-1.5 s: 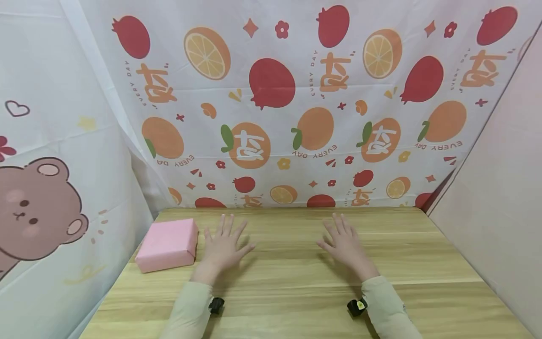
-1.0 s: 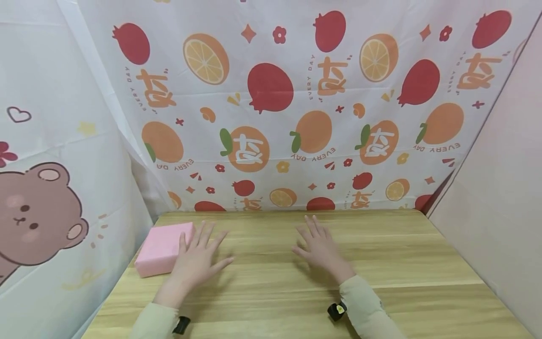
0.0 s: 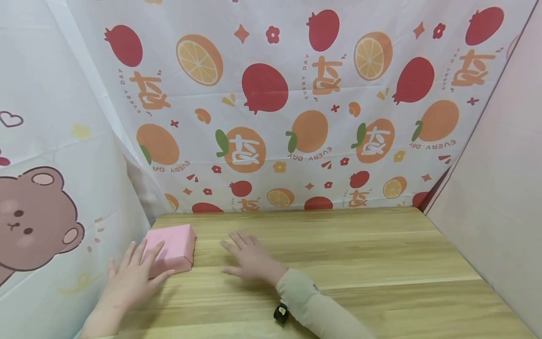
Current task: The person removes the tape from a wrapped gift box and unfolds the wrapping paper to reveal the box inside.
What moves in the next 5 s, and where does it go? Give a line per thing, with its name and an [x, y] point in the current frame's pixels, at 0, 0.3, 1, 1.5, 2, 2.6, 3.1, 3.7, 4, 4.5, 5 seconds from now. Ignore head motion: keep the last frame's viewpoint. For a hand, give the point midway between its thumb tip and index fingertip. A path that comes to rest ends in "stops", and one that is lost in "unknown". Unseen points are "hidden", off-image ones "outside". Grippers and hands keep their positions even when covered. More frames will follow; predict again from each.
gift box: [169, 248] [169, 248] [167, 251] [172, 250] [184, 250] [198, 251] [216, 252] [241, 251] [254, 248] [275, 247] [289, 247]
pink wrapping paper: [169, 248] [169, 248] [167, 251] [172, 250] [184, 250] [198, 251] [216, 252] [241, 251] [254, 248] [275, 247] [289, 247]
left hand: [153, 257] [146, 260] [146, 263] [149, 263] [162, 265] [175, 268] [192, 271] [216, 273] [230, 269] [251, 266] [266, 265]
right hand: [205, 256] [190, 258] [164, 268] [167, 268] [182, 270] [197, 271] [219, 272] [248, 271] [261, 268] [283, 264] [298, 261]

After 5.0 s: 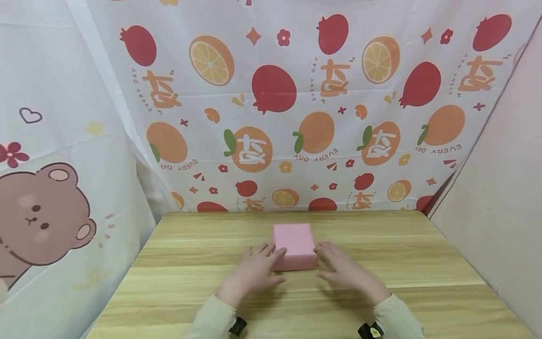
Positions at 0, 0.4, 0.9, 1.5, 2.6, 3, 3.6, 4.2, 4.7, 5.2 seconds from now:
gift box: [294, 246] [294, 245] [294, 245] [294, 244] [293, 238] [293, 235] [293, 232] [295, 229] [296, 234] [296, 238]
pink wrapping paper: [294, 246] [294, 245] [294, 245] [294, 244] [293, 238] [293, 235] [293, 232] [295, 229] [296, 234] [296, 238]
left hand: [271, 263] [267, 241] [259, 226] [260, 233] [261, 226] [259, 222] [259, 226] [260, 229] [263, 229] [264, 234]
right hand: [302, 260] [300, 242] [303, 224] [293, 233] [295, 227] [297, 223] [302, 223] [303, 227] [306, 226] [302, 232]

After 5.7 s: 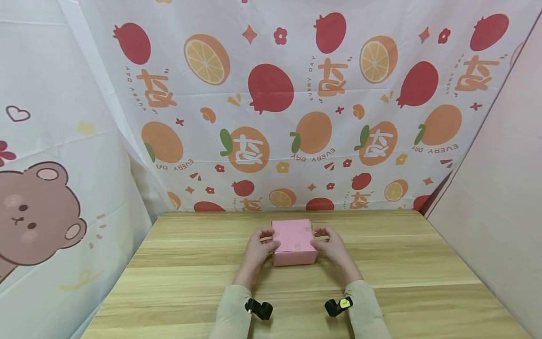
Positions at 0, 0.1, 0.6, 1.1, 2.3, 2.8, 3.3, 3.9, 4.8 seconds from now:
right hand: [299, 237] [299, 237] [298, 229] [291, 230] [303, 230] [309, 232] [317, 232] [318, 228] [312, 228]

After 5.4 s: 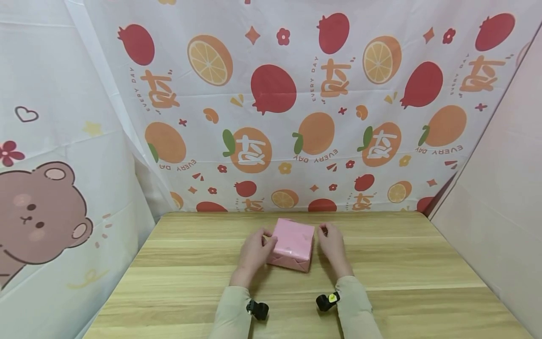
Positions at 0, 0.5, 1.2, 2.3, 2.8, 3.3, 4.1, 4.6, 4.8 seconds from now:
right hand: [304, 229] [292, 232] [292, 235] [304, 233] [305, 237] [306, 233] [303, 230] [294, 232] [292, 233]

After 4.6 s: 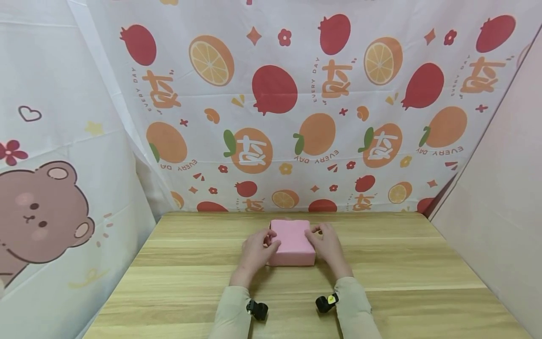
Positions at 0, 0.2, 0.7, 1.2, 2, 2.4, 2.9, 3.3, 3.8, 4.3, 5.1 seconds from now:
left hand: [264, 240] [264, 240] [264, 240] [264, 240] [264, 239] [264, 239] [263, 238] [259, 230] [259, 224] [260, 225] [262, 238]
right hand: [295, 233] [293, 234] [293, 235] [297, 234] [308, 233] [314, 231] [312, 228] [300, 222] [290, 221] [290, 221] [293, 236]

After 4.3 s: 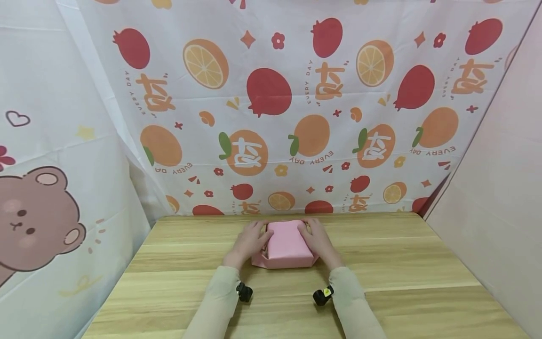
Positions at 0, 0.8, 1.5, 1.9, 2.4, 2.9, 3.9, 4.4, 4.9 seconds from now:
pink wrapping paper: [288, 245] [287, 254] [290, 274] [292, 281] [293, 287] stops
left hand: [256, 227] [258, 240] [253, 273] [254, 303] [261, 330] [272, 322] [249, 304] [251, 296] [252, 278]
right hand: [286, 222] [289, 237] [308, 262] [312, 285] [310, 303] [289, 314] [306, 302] [305, 293] [299, 269]

